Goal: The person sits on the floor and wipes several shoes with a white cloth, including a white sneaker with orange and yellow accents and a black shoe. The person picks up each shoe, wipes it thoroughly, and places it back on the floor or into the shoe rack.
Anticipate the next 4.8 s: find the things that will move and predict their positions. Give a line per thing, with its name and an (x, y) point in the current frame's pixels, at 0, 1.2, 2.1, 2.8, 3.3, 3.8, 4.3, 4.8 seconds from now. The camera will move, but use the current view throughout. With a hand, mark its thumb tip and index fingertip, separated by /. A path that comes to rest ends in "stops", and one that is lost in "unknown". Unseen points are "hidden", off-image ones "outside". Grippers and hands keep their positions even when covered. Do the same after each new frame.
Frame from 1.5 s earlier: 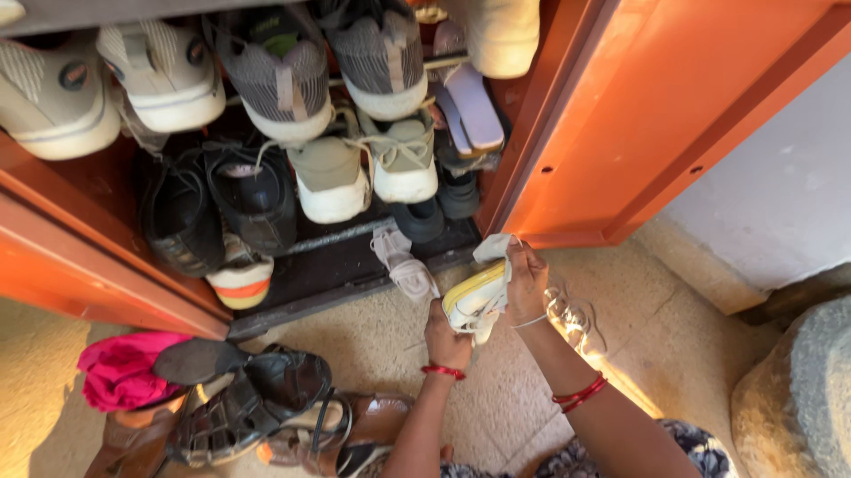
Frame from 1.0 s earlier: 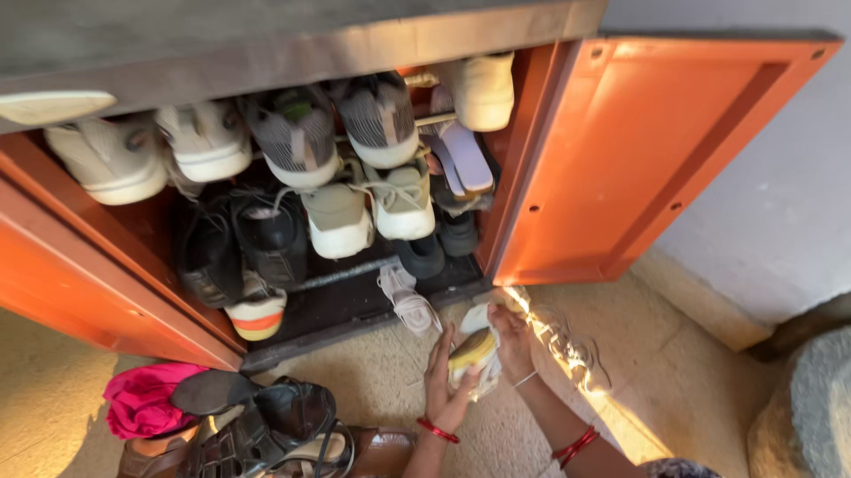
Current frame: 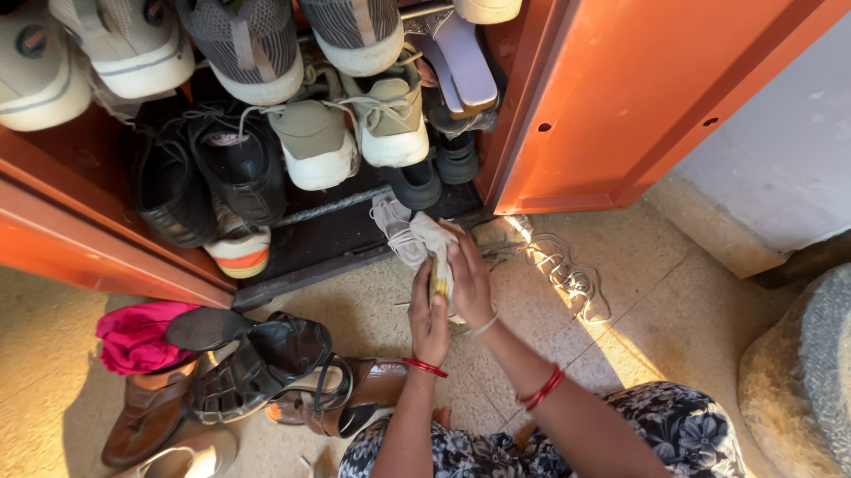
white sneaker with orange heel and yellow sole: (443, 284) (427, 286) (446, 284) (466, 278) (460, 291) (460, 288) (465, 290) (462, 284)
white cloth: (433, 236) (412, 251) (477, 263) (430, 273) (503, 295) (484, 282) (489, 285) (492, 278)
left hand: (438, 291)/(427, 258) (392, 274)/(397, 273) (393, 275)/(400, 274) (405, 269)/(391, 280) (424, 271)/(400, 269) (424, 273)/(402, 277) (435, 277)/(415, 276) (421, 269)/(408, 281)
right hand: (458, 244)/(446, 228) (425, 264)/(420, 259) (483, 265)/(478, 262) (440, 281)/(438, 266) (509, 279)/(510, 272) (487, 273)/(492, 254) (499, 276)/(500, 267) (487, 287)/(500, 256)

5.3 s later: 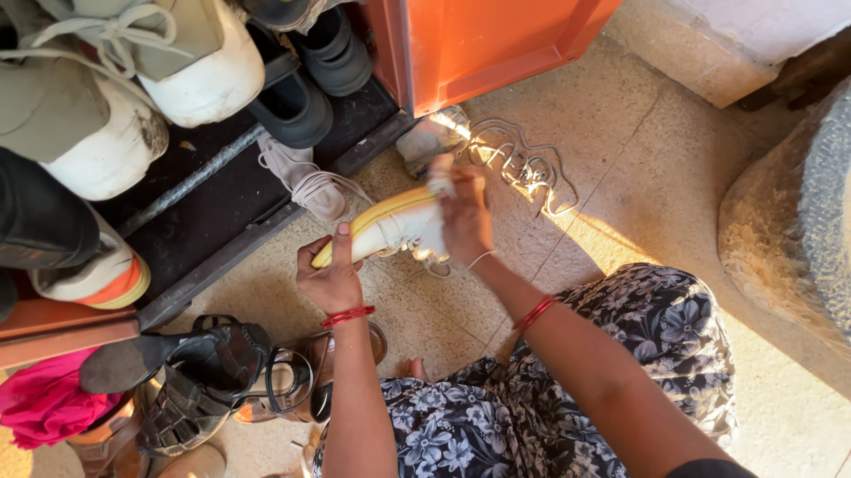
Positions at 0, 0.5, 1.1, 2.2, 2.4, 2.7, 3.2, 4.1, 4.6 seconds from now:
white sneaker with orange heel and yellow sole: (394, 226) (421, 215) (410, 227) (492, 179) (523, 181) (507, 166) (475, 176) (428, 215) (415, 202)
white cloth: (439, 193) (370, 220) (425, 178) (507, 141) (477, 116) (505, 127) (446, 125) (442, 174) (448, 193)
left hand: (341, 226)/(332, 239) (337, 230)/(341, 240) (403, 249)/(365, 222) (500, 190)/(478, 136) (544, 188)/(496, 138) (524, 164)/(487, 131) (498, 181)/(444, 141) (428, 217)/(389, 177) (420, 195)/(378, 174)
right hand: (440, 191)/(443, 180) (384, 233)/(387, 191) (425, 187)/(424, 172) (518, 185)/(505, 158) (509, 113)/(479, 128) (502, 189)/(506, 148) (484, 137)/(468, 130) (455, 182)/(441, 163) (462, 193)/(453, 177)

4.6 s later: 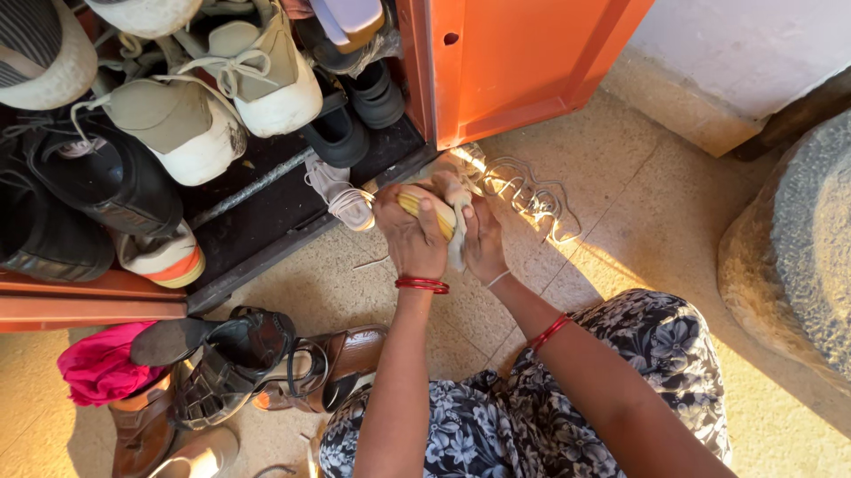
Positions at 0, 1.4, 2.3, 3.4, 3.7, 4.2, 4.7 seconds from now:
white sneaker with orange heel and yellow sole: (428, 210) (406, 227) (460, 235) (401, 209) (407, 223) (418, 220) (412, 211)
white cloth: (456, 206) (467, 233) (509, 171) (429, 230) (393, 161) (418, 201) (435, 185)
left hand: (433, 201)/(400, 185) (354, 244)/(306, 248) (465, 291)/(410, 224) (368, 231)/(400, 214) (390, 236)/(415, 248) (412, 242)/(423, 242) (444, 250)/(437, 234)
right hand: (467, 206)/(461, 193) (481, 210)/(476, 206) (492, 186)/(510, 170) (413, 290)/(413, 239) (394, 211)/(388, 185) (423, 237)/(410, 221) (428, 241)/(418, 216)

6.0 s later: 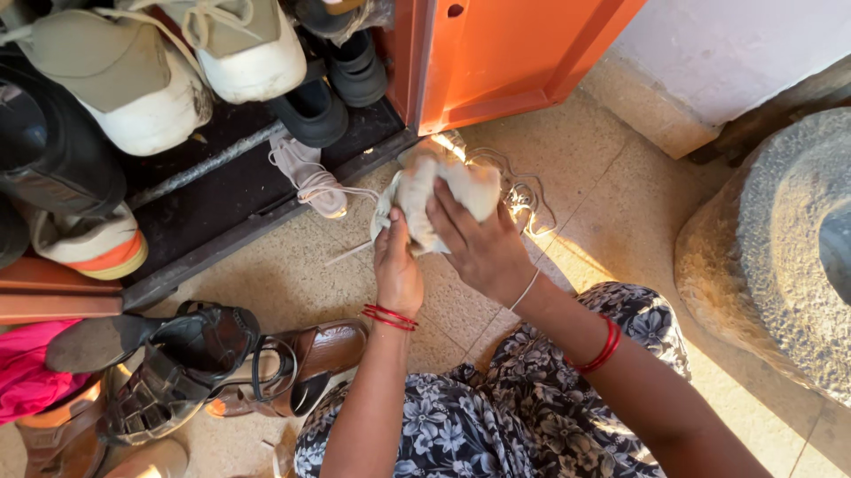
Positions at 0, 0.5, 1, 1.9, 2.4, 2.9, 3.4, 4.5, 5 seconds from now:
white sneaker with orange heel and yellow sole: (410, 212) (415, 216) (399, 224) (411, 241) (395, 250) (403, 251) (405, 246) (423, 238) (439, 230)
white cloth: (445, 189) (435, 157) (430, 177) (420, 205) (406, 197) (403, 241) (424, 208) (439, 208) (479, 189)
left hand: (392, 215)/(415, 200) (382, 211)/(411, 202) (368, 206)/(394, 201) (370, 225)/(391, 242) (323, 222)/(352, 240) (338, 225)/(360, 229) (300, 252)/(313, 256) (412, 281)/(386, 243) (428, 276)/(395, 244)
right hand: (446, 249)/(439, 194) (433, 263)/(430, 173) (410, 243)/(399, 194) (414, 244)/(409, 205) (404, 202)/(399, 183) (403, 243)/(411, 233) (430, 220)/(425, 197) (439, 205)/(436, 193) (486, 207)/(489, 187)

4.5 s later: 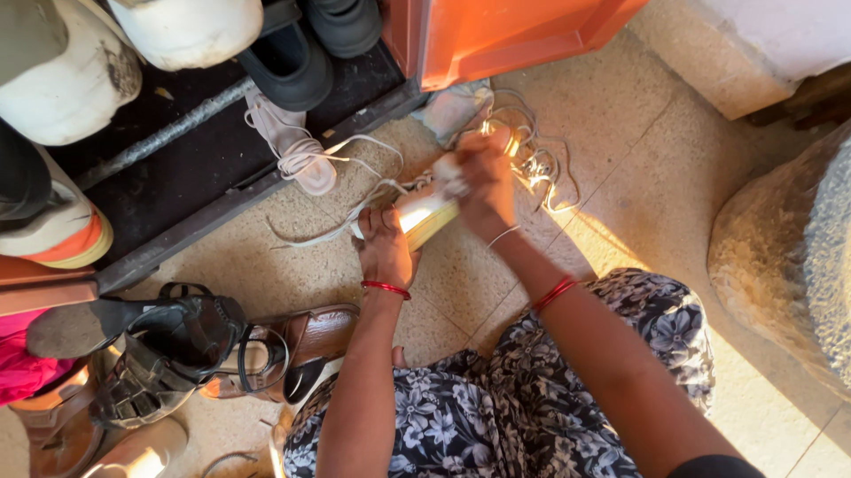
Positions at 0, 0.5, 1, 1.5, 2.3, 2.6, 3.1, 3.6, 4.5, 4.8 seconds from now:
white sneaker with orange heel and yellow sole: (432, 206) (450, 199) (442, 186) (440, 184) (446, 180) (451, 191) (450, 191) (442, 195) stops
white cloth: (452, 173) (500, 149) (422, 212) (476, 195) (425, 216) (439, 222) (437, 193) (492, 167) (506, 148) (454, 151)
left hand: (418, 253)/(390, 211) (436, 250)/(400, 214) (399, 232)/(397, 227) (413, 239)/(411, 229) (411, 242)/(409, 242) (414, 246)/(415, 233) (430, 241)/(414, 236) (431, 238)/(414, 234) (428, 234)/(412, 225) (427, 236)/(414, 223)
right hand: (452, 170)/(449, 155) (506, 170)/(512, 147) (437, 238)/(433, 211) (488, 199)/(481, 183) (434, 238)/(433, 229) (455, 232)/(441, 222) (455, 206)/(442, 184) (512, 191)/(502, 178) (518, 178)/(504, 163) (464, 160)/(452, 148)

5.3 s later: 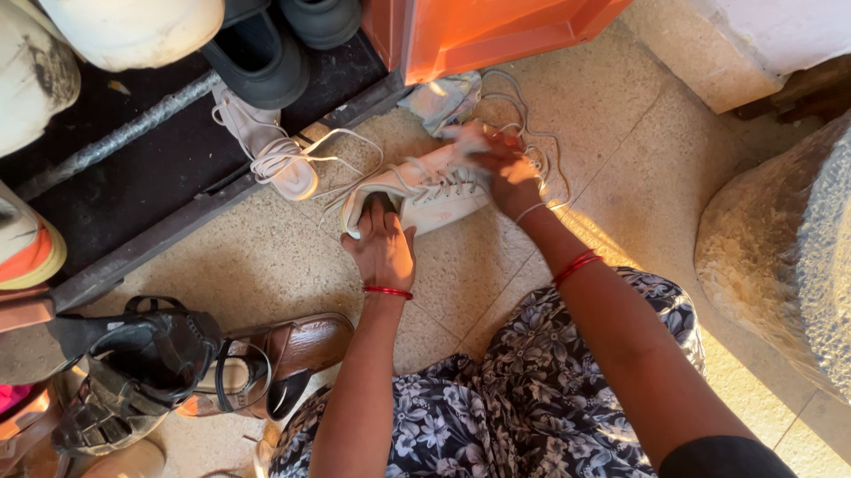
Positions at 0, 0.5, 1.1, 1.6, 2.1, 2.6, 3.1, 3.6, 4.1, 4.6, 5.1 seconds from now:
white sneaker with orange heel and yellow sole: (425, 190) (426, 193) (414, 198) (401, 221) (366, 218) (367, 215) (355, 202) (364, 209) (348, 209) (333, 187) (354, 223)
white cloth: (468, 141) (458, 179) (423, 173) (350, 207) (454, 174) (377, 193) (402, 177) (435, 152) (377, 226) (356, 191) (322, 175)
left hand: (413, 230)/(393, 221) (415, 217)/(369, 195) (363, 211)/(365, 211) (360, 228)/(356, 215) (332, 213)/(343, 226) (343, 230)/(342, 210) (400, 229)/(401, 214) (379, 237)/(369, 215) (307, 218)/(343, 191) (303, 240)/(329, 185) (382, 260)/(395, 211)
right hand: (487, 167)/(472, 155) (462, 219)/(450, 194) (462, 197)/(436, 186) (385, 246)/(360, 218) (465, 215)/(455, 195) (398, 222)/(375, 217) (404, 204)/(396, 176) (444, 174)/(435, 160) (386, 265)/(374, 250) (375, 259)/(369, 236) (331, 237)/(326, 216)

